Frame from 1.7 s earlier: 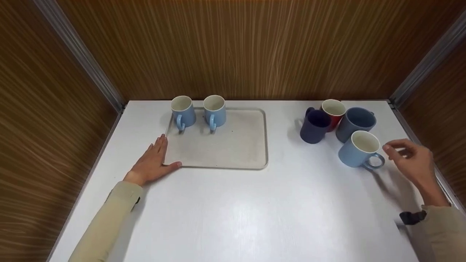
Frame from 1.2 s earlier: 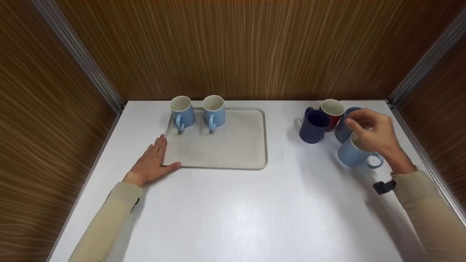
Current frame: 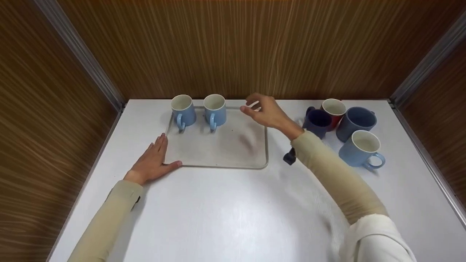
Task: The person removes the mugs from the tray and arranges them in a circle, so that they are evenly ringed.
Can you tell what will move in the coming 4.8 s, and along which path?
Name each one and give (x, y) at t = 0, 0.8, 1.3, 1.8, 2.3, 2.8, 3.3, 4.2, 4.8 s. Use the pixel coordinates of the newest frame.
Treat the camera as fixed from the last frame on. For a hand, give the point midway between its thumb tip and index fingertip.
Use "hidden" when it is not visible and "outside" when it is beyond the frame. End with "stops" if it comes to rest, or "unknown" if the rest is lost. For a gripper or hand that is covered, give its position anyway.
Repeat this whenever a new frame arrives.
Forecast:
light blue mug: (215, 110) (215, 110) (215, 109) (213, 110) (217, 110) (232, 117) (251, 127) (288, 135) (303, 138)
right hand: (247, 104) (228, 112) (214, 123) (217, 124) (223, 124) (244, 131) (265, 139) (305, 148) (321, 151)

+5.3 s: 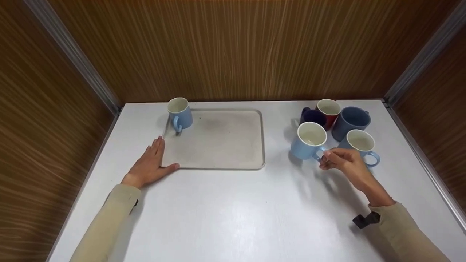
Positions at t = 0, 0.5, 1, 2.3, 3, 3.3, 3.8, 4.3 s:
light blue mug: (309, 140) (319, 146) (325, 150) (332, 154) stops
right hand: (327, 154) (336, 159) (341, 163) (350, 166) (355, 155) (333, 136) (270, 125) (222, 123)

